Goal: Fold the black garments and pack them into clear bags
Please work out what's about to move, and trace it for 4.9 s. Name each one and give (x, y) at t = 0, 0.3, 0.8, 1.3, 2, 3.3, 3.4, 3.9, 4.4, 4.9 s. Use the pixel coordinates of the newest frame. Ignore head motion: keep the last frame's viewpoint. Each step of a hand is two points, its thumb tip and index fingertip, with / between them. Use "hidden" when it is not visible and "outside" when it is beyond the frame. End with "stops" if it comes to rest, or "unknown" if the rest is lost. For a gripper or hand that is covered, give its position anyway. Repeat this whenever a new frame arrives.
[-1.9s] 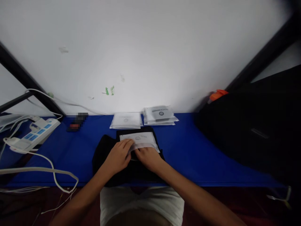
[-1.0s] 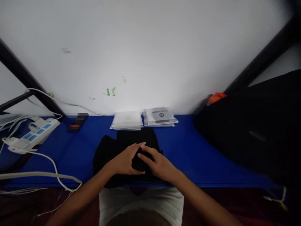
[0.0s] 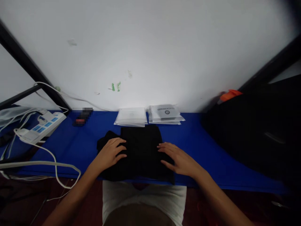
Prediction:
frosted plastic bag with logo: (166, 112) (166, 112) (166, 112) (166, 112) (166, 112) (139, 143) (139, 143) (139, 142) (134, 141) (141, 143)
black garment: (136, 154) (138, 155) (137, 156) (136, 156) (138, 157) (137, 166) stops
left hand: (126, 156)/(127, 151) (123, 131)/(122, 130) (108, 137)/(109, 137) (121, 147)/(120, 147) (130, 139)/(129, 131) (125, 150)/(130, 151) (127, 151)/(131, 151) (135, 150)/(138, 153) (131, 152)/(133, 153) (120, 151)/(120, 154)
right hand: (163, 159)/(158, 153) (160, 134)/(158, 133) (151, 153)/(150, 145) (153, 149)/(154, 149) (157, 131)/(155, 127) (154, 153)/(151, 149) (161, 154)/(156, 152) (163, 153)/(156, 152) (141, 163)/(140, 157) (163, 150)/(158, 151)

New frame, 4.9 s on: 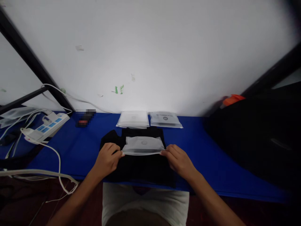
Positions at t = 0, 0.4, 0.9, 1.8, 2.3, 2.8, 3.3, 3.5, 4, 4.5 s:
frosted plastic bag with logo: (143, 145) (146, 149) (145, 144) (144, 125) (135, 118) stops
black garment: hidden hidden (140, 152) (149, 159) (145, 156) (142, 155) (140, 155) stops
left hand: (122, 153)/(122, 156) (137, 162)/(136, 163) (134, 142)/(133, 145) (128, 120)/(135, 115) (150, 168)/(150, 136) (127, 158)/(127, 147) (109, 143)/(113, 134) (121, 154)/(129, 148) (124, 131)/(123, 130) (124, 149)/(121, 151)
right hand: (166, 153)/(161, 155) (151, 174)/(146, 170) (149, 158)/(140, 148) (154, 170)/(145, 166) (158, 165)/(144, 156) (167, 157)/(157, 155) (172, 151)/(164, 150) (162, 160)/(157, 146) (160, 129)/(159, 127) (151, 153)/(156, 154)

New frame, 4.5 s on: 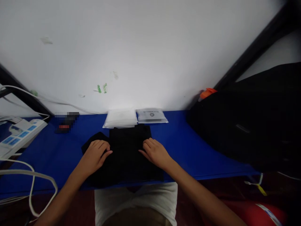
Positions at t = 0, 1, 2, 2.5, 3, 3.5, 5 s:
frosted plastic bag with logo: (152, 116) (152, 116) (125, 146) (122, 145) (132, 142) (132, 145) (121, 117)
black garment: (124, 156) (123, 164) (123, 164) (123, 164) (123, 164) (123, 164) hidden
left hand: (111, 151)/(109, 153) (117, 166)/(110, 148) (114, 155)/(118, 154) (139, 157)/(141, 159) (113, 150)/(117, 150) (123, 159)/(124, 157) (136, 165)/(135, 136)
right hand: (140, 151)/(144, 151) (158, 130)/(153, 123) (135, 151)/(131, 148) (142, 154)/(142, 159) (153, 146)/(150, 151) (151, 153)/(143, 155) (145, 154)/(139, 151)

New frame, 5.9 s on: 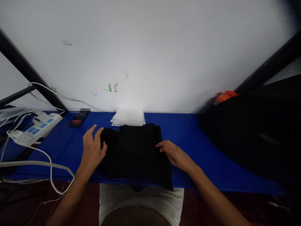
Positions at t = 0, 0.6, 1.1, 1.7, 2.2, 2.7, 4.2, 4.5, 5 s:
left hand: (105, 141)/(104, 130) (120, 127)/(119, 123) (116, 142)/(115, 142) (115, 151)/(112, 141) (124, 153)/(114, 139) (133, 148)/(121, 134) unknown
right hand: (165, 151)/(159, 154) (157, 129)/(155, 127) (145, 146)/(150, 148) (145, 164)/(145, 164) (141, 156)/(149, 143) (143, 149)/(150, 136) (145, 148)/(152, 137) (143, 152)/(145, 140) (144, 151)/(149, 140)

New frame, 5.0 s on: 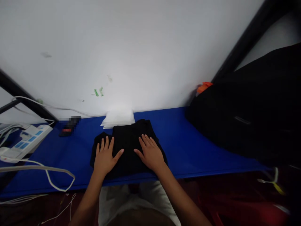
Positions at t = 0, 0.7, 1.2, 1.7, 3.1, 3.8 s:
left hand: (122, 150)/(112, 137) (122, 151)/(113, 138) (119, 163)/(117, 155) (109, 175)/(113, 169) (104, 141)/(104, 134) (100, 154)/(97, 145)
right hand: (135, 149)/(139, 138) (134, 149)/(139, 138) (138, 156)/(138, 144) (157, 167)/(152, 166) (149, 148)/(151, 149) (147, 145)/(144, 140)

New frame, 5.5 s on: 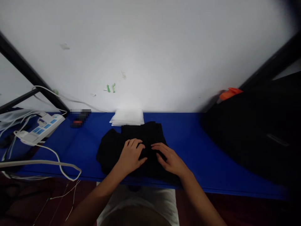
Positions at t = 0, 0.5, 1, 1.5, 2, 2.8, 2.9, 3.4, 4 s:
frosted plastic bag with logo: (128, 117) (128, 117) (129, 117) (135, 139) (144, 146) (131, 143) (132, 145) (152, 113) (163, 116)
black garment: (146, 149) (144, 148) (148, 153) (141, 157) (143, 152) hidden hidden hidden hidden
left hand: (146, 157)/(145, 149) (132, 132)/(133, 130) (120, 124)/(125, 123) (128, 159)/(143, 146) (135, 164)/(147, 155) (112, 146)/(116, 148) (114, 150)/(117, 151) (117, 162)/(118, 156) (110, 163)/(115, 163)
right hand: (157, 154)/(150, 150) (161, 161)/(149, 157) (162, 163)/(143, 149) (152, 159)/(139, 145) (141, 156)/(138, 150) (154, 142)/(151, 144) (152, 146)/(149, 142) (166, 119)/(155, 111) (152, 166)/(146, 152)

